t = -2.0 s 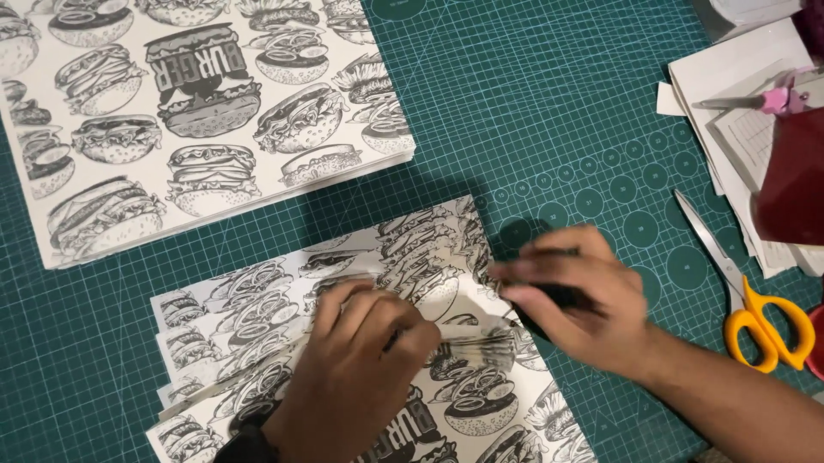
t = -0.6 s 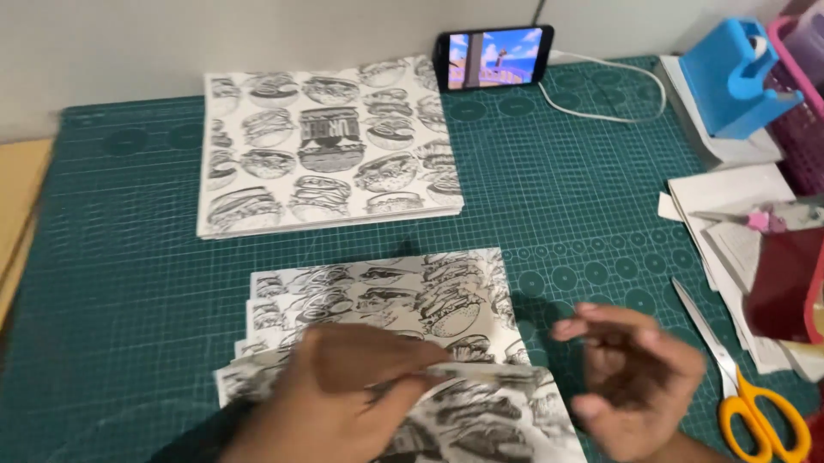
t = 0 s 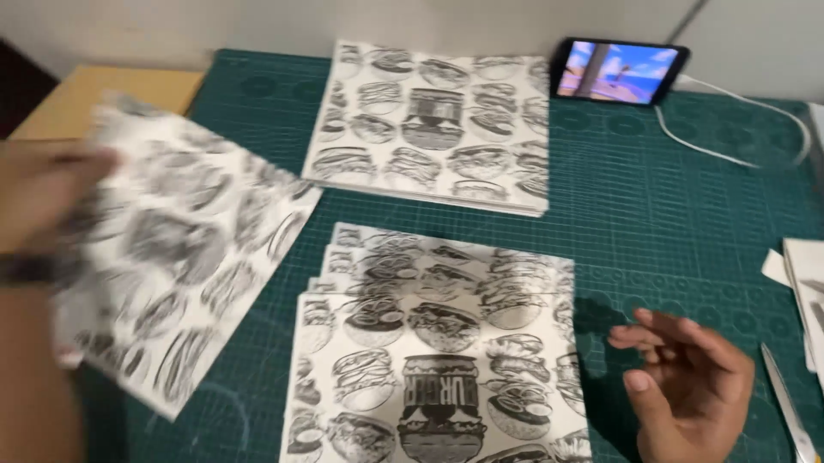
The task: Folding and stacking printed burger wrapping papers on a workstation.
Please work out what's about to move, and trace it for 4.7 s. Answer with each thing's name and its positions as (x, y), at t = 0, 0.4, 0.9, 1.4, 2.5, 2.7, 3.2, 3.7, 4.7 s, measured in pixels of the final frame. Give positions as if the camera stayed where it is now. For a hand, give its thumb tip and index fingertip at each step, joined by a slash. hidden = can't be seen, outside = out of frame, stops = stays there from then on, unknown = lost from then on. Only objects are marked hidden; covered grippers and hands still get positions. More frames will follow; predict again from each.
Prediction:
bunch of burger-print wrappers: (174, 251) (187, 254) (175, 264) (212, 252) stops
bunch of burger-print wrappers: (435, 392) (435, 392) (435, 392) (435, 392) (430, 358) (431, 356) stops
left hand: (116, 156)/(117, 171) (166, 167)/(154, 180) (160, 178)/(143, 158) (223, 152)/(207, 126) (528, 309)/(529, 285) (529, 310)/(531, 287) (523, 318)/(514, 310) (518, 324)/(515, 316) (521, 332)/(519, 333)
right hand: (637, 369)/(688, 324) (611, 364)/(650, 321) (601, 362)/(634, 316) (601, 339)/(623, 302) (562, 326)/(579, 300) (563, 335)/(583, 314) (573, 329)/(591, 295) (564, 331)/(582, 308) (583, 333)/(599, 313)

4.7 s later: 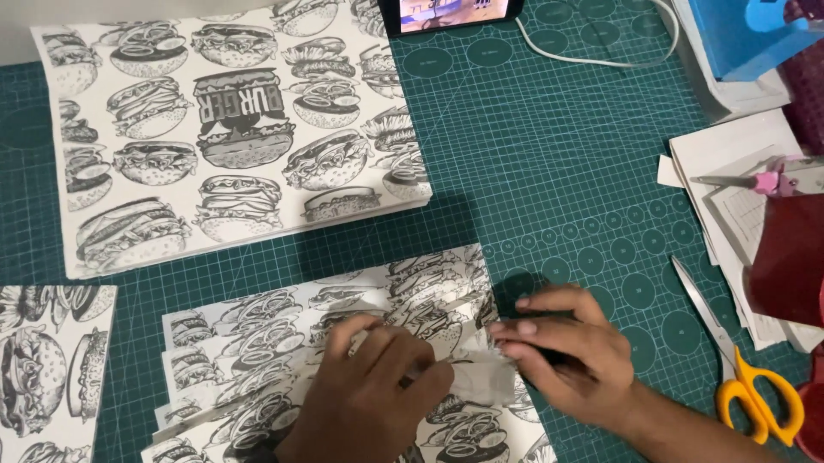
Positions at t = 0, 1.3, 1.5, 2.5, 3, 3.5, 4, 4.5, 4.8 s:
left hand: (445, 371)/(443, 378) (451, 368)/(447, 373) (455, 378)/(451, 373) (491, 460)/(449, 384) (479, 399)/(446, 371) (454, 377)/(448, 368) (467, 378)/(451, 366) stops
right hand: (511, 346)/(521, 324) (488, 340)/(497, 314) (498, 356)/(513, 344) (511, 342)/(520, 321) (499, 353)/(511, 341) (494, 341)/(500, 319) (498, 346)/(529, 316) (501, 354)/(533, 322) (510, 376)/(541, 360)

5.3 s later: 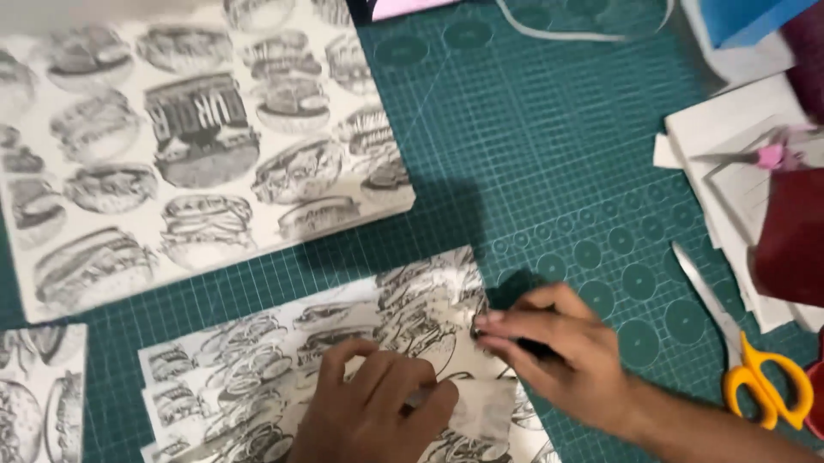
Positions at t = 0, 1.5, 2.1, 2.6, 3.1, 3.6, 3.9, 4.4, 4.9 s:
bunch of burger-print wrappers: (348, 422) (347, 438) (343, 429) (341, 428) (341, 431) (348, 410) (346, 404) stops
left hand: (456, 396)/(439, 405) (451, 393)/(446, 392) (464, 404)/(445, 387) (449, 379)/(441, 392) (439, 388)/(449, 399) (463, 404)/(454, 403) (448, 386)/(433, 374) (389, 319)/(380, 343) (457, 410)/(441, 384)
right hand: (481, 349)/(491, 315) (495, 360)/(521, 330) (510, 377)/(546, 350) (496, 348)/(504, 316) (489, 351)/(508, 302) (494, 351)/(509, 309) (489, 355)/(502, 321) (478, 340)/(487, 310) (495, 343)/(511, 300)

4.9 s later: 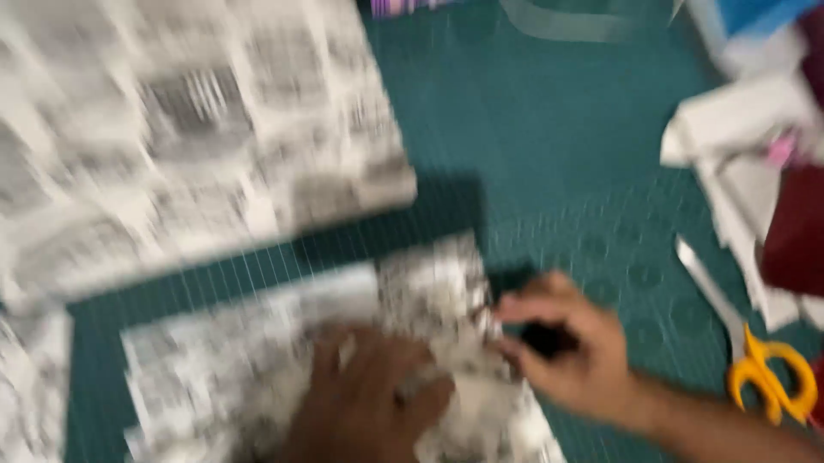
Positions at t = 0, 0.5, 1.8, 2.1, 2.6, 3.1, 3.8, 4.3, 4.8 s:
bunch of burger-print wrappers: (348, 412) (341, 441) (343, 443) (343, 447) (341, 446) (342, 450) (347, 438) (347, 442) (343, 436)
left hand: (458, 421)/(441, 394) (452, 392)/(440, 395) (451, 396)/(452, 405) (446, 386)/(451, 401) (450, 389)/(448, 400) (445, 389)/(448, 407) (487, 445)/(445, 407) outside/(448, 405) outside/(450, 391)
right hand: (496, 350)/(512, 307) (498, 363)/(520, 333) (501, 374)/(529, 324) (502, 375)/(531, 330) (487, 358)/(501, 314) (489, 355)/(504, 316) (491, 354)/(504, 315) (513, 360)/(519, 337) (493, 365)/(506, 342)

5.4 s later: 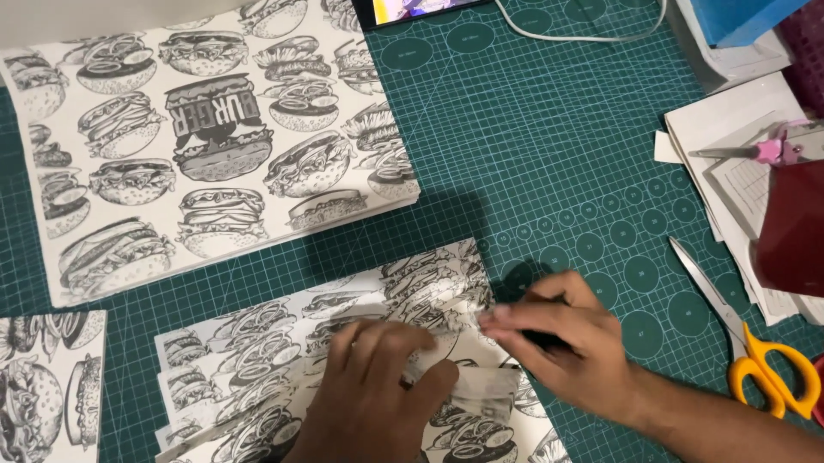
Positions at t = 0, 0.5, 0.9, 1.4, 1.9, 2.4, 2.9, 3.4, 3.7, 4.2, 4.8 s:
left hand: (478, 421)/(446, 375) (452, 372)/(447, 377) (451, 372)/(446, 375) (450, 372)/(448, 384) (489, 431)/(447, 384) (463, 386)/(451, 375) (449, 380)/(453, 376) (454, 373)/(448, 381) (461, 386)/(449, 374) (454, 374)/(451, 374) (456, 376)/(450, 381)
right hand: (492, 342)/(501, 313) (496, 349)/(515, 297) (501, 355)/(524, 312) (484, 344)/(498, 297) (494, 346)/(509, 297) (496, 356)/(522, 311) (485, 341)/(505, 286) (488, 333)/(506, 283) (496, 351)/(518, 315) (499, 351)/(531, 301) (500, 356)/(528, 312)

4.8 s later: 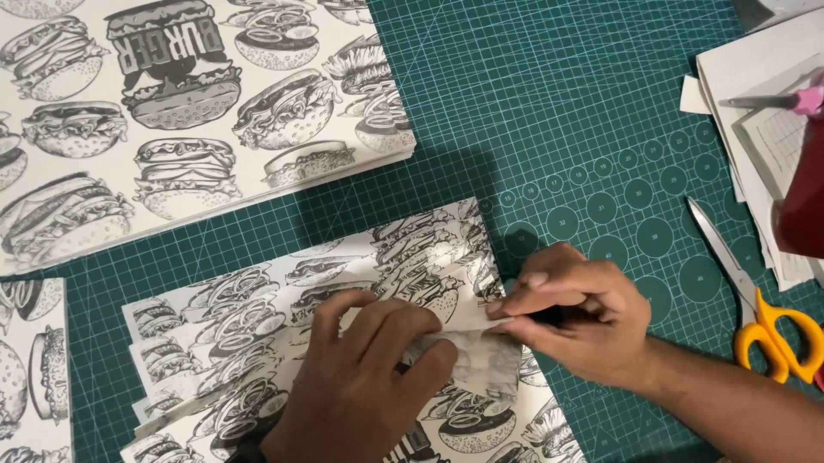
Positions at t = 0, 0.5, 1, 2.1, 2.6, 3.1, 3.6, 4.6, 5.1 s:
left hand: (453, 348)/(446, 355) (449, 350)/(445, 359) (461, 359)/(452, 346) (485, 402)/(454, 356) (458, 365)/(455, 344) (469, 383)/(446, 355) (465, 374)/(453, 347) (449, 353)/(446, 346) (432, 341)/(444, 345)
right hand: (501, 327)/(535, 282) (519, 331)/(541, 288) (493, 330)/(516, 300) (486, 306)/(501, 254) (496, 334)/(526, 308) (490, 304)/(492, 276) (491, 302)/(495, 273) (487, 306)/(494, 279) (495, 300)/(500, 266)

